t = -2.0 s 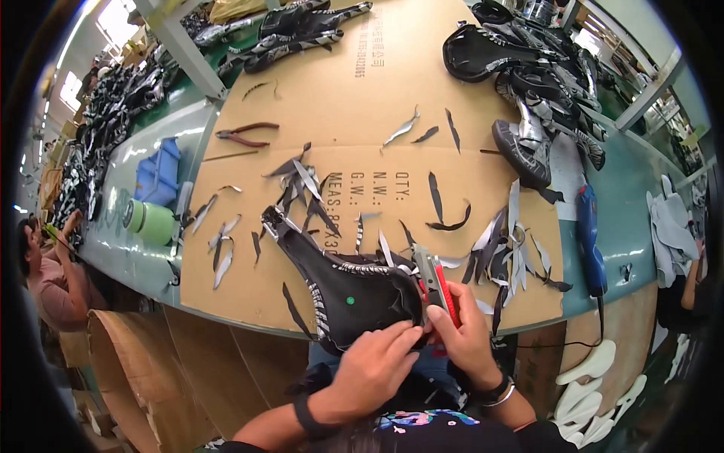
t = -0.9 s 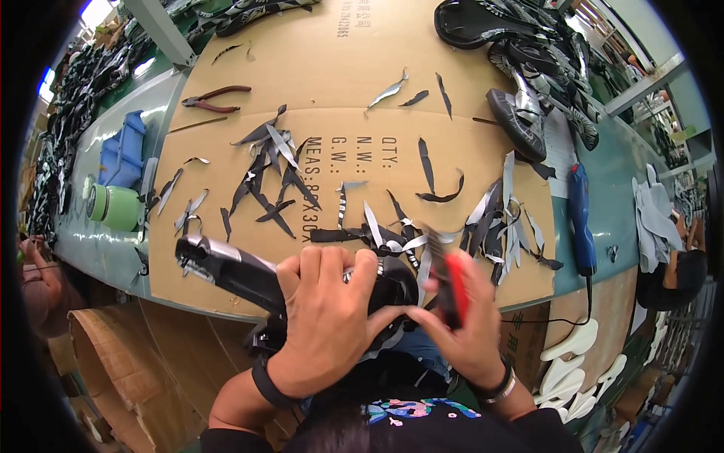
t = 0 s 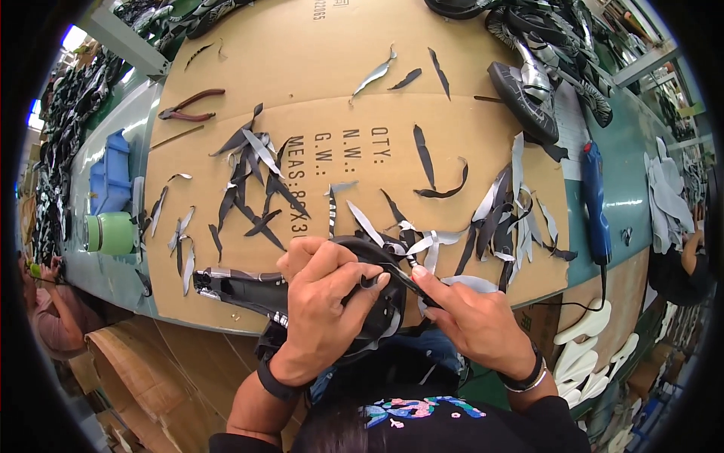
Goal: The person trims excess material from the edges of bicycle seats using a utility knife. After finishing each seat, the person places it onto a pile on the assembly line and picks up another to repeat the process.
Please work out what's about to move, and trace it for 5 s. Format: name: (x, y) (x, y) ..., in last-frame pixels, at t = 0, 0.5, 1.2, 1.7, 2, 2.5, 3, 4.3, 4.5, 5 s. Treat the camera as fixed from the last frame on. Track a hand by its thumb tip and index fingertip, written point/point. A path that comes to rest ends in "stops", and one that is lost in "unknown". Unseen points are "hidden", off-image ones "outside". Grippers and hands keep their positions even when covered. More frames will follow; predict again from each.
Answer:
red utility knife: (421, 291) (422, 338) (421, 317) (433, 304) (417, 302) (411, 321) (420, 375) (493, 250) (492, 267) (507, 255)
black patterned bicycle seat: (322, 294) (329, 303) (316, 313) (321, 306) (323, 305) (327, 314) (353, 347) outside stops
left hand: (381, 283)/(374, 276) (366, 287)/(354, 282) (318, 299)/(313, 262) (308, 293)/(297, 265) (310, 295)/(297, 268) (314, 307)/(300, 283) (352, 359)/(314, 349) (413, 2)/(401, 15) (522, 73)/(489, 79) (513, 85)/(502, 92)
right hand: (433, 319)/(420, 272) (414, 365)/(433, 318) (422, 336)/(419, 297) (422, 324)/(428, 277) (420, 322)/(413, 280) (411, 352)/(418, 300) (421, 388)/(434, 346) (475, 265)/(486, 247) (472, 276)/(485, 257) (486, 265)/(496, 245)

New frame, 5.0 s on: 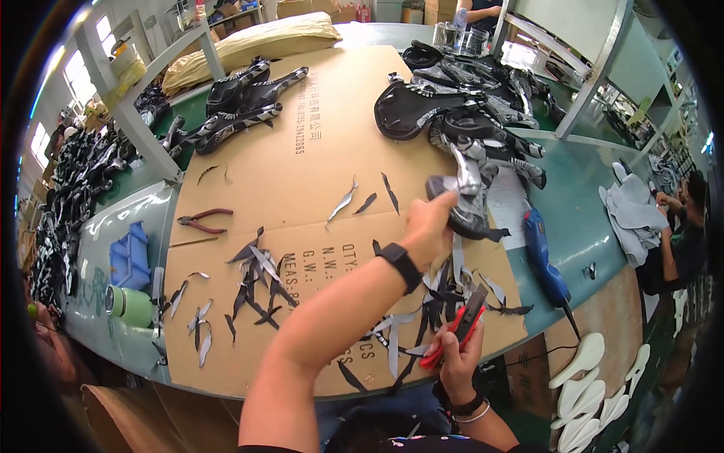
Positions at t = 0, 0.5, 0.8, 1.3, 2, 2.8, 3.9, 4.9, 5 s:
red utility knife: (464, 323) (411, 340) (421, 352) (420, 375) (383, 350) (401, 360) (390, 384) (389, 420) (408, 408)
black patterned bicycle seat: (464, 202) (319, 345) (333, 340) (334, 346) (308, 370) (314, 360) (312, 367) (317, 398) (325, 400)
left hand: (450, 193)/(445, 199) (366, 399)/(368, 386) (367, 389)/(356, 339) (376, 381)/(367, 331) (367, 387)/(347, 349) (357, 354)/(351, 349) (306, 362)/(294, 327) (311, 405)/(291, 397) (317, 410)/(294, 402)
right hand: (445, 333)/(455, 317) (399, 355)/(407, 326) (415, 371)/(421, 332) (418, 395)/(403, 364) (379, 365)/(387, 323) (405, 377)/(399, 340) (397, 400)/(384, 367) (392, 435)/(397, 396) (396, 427)/(407, 388)

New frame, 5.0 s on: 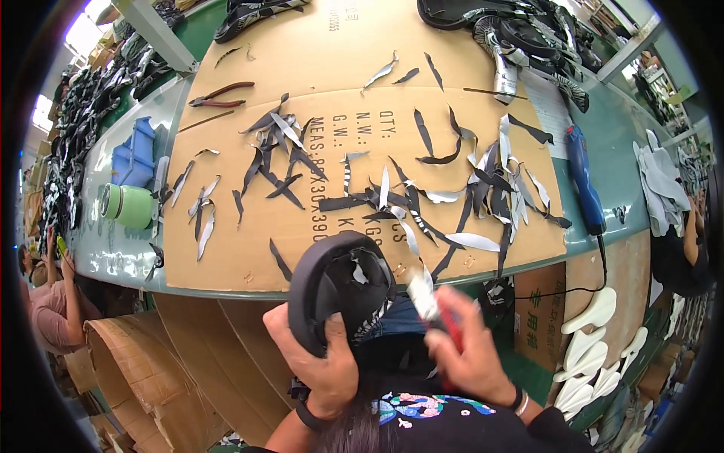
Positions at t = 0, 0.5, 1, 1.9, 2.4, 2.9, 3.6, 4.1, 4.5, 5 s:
red utility knife: (437, 315) (500, 173) (472, 234) (447, 292) (401, 230) (511, 216) (508, 260) (482, 236) (426, 257) (431, 274)
black patterned bicycle seat: (342, 294) (312, 283) (337, 232) (354, 225) (352, 235) (268, 21) outside outside hidden hidden
black patterned bicycle seat: (455, 10) (455, 10) (455, 10) (455, 10) (455, 10) (455, 10) outside (321, 228) (320, 240) (326, 246)
left hand: (329, 311)/(302, 300) (305, 288)/(284, 267) (319, 279)/(279, 252) (366, 273)/(352, 246) (410, 361)/(395, 355) (253, 30)/(265, 40) (433, 17)/(427, 10) (335, 272)/(297, 253) (362, 273)/(333, 197) (371, 267)/(353, 211)
right hand: (421, 339)/(437, 289) (476, 204)/(497, 167) (465, 262)/(477, 210) (447, 320)/(428, 270) (399, 257)/(404, 221) (479, 226)/(498, 207) (479, 256)/(495, 243) (457, 255)/(478, 226) (438, 280)/(425, 237) (427, 297)/(407, 259)

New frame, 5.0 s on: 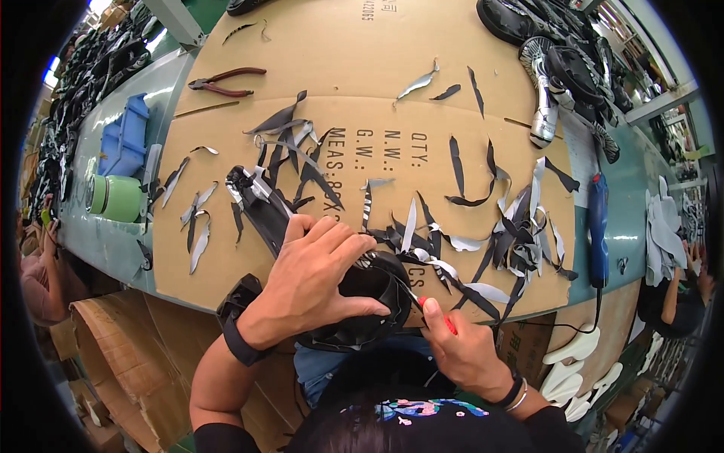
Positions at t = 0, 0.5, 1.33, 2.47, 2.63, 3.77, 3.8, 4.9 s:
red utility knife: (439, 317) (434, 287) (457, 299) (443, 277) (432, 272) (433, 268) (436, 267) (469, 246)
black patterned bicycle seat: (334, 277) (306, 303) (343, 289) (334, 263) (330, 263) (363, 324) (364, 326) (384, 277)
left hand: (381, 308)/(369, 247) (384, 327)/(360, 274) (406, 282)/(410, 276) (322, 257)/(314, 217) (324, 257)/(321, 225) (348, 350)/(324, 331) (345, 349)/(321, 328) (388, 238)/(380, 241)
right hand: (429, 335)/(420, 305) (418, 319)/(443, 267) (454, 320)/(460, 273) (447, 300)/(448, 255) (438, 297)/(432, 251) (410, 295)/(430, 256) (412, 296)/(430, 257) (457, 276)/(466, 215)

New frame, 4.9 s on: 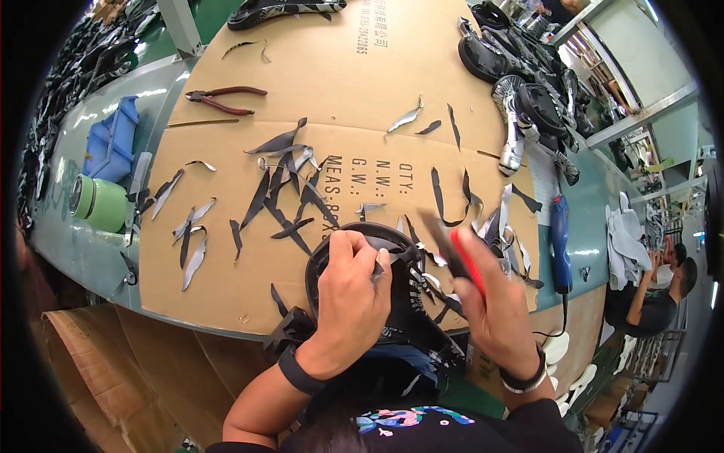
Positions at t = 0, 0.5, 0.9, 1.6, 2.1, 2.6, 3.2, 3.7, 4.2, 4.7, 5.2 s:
red utility knife: (458, 256) (435, 308) (437, 264) (547, 243) (504, 139) (574, 221) (442, 282) (439, 313) (428, 308) (399, 324) (446, 335)
black patterned bicycle seat: (379, 289) (376, 290) (378, 287) outside hidden hidden hidden hidden hidden hidden hidden
black patterned bicycle seat: (509, 125) (509, 125) (509, 125) (509, 125) (510, 116) (518, 172) (350, 311) (341, 301) (333, 296) (335, 310) (354, 337)
left hand: (386, 253)/(376, 257) (276, 235)/(298, 256) (257, 225)/(268, 219) outside/(298, 5) (419, 245)/(414, 188) (462, 382)/(456, 366) (330, 303)/(345, 265) (383, 316)/(357, 262) (319, 285)/(303, 253) (317, 301)/(299, 287) (338, 350)/(306, 336)
right hand: (448, 282)/(456, 231) (435, 335)/(447, 291) (426, 284)/(442, 248) (528, 250)/(538, 231) (495, 155)/(514, 147) (572, 247)/(550, 235) (433, 302)/(433, 274) (440, 333)/(448, 291) (421, 329)/(430, 287) (404, 355)/(409, 305) (423, 358)/(446, 314)

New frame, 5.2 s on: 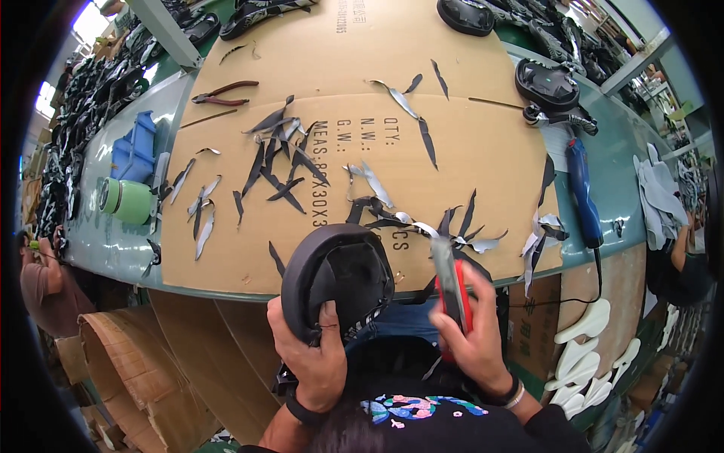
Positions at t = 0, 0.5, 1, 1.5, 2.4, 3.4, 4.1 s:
red utility knife: (450, 292) (395, 246) (481, 271) (433, 271) (397, 225) (453, 255) (485, 224)
black patterned bicycle seat: (338, 289) (333, 282) (288, 259) (318, 236) (323, 231) (328, 238) (313, 153)
left hand: (325, 304)/(295, 292) (326, 290)/(297, 280) (265, 254)/(261, 241) (295, 295)/(274, 286) (344, 293)/(326, 254) (366, 230)/(356, 223) (343, 224)/(353, 230)
right hand: (425, 319)/(449, 269) (389, 276)/(389, 225) (465, 336)/(439, 271) (426, 293)/(425, 236) (417, 261)/(392, 200) (433, 293)/(457, 237) (454, 252)/(464, 220)

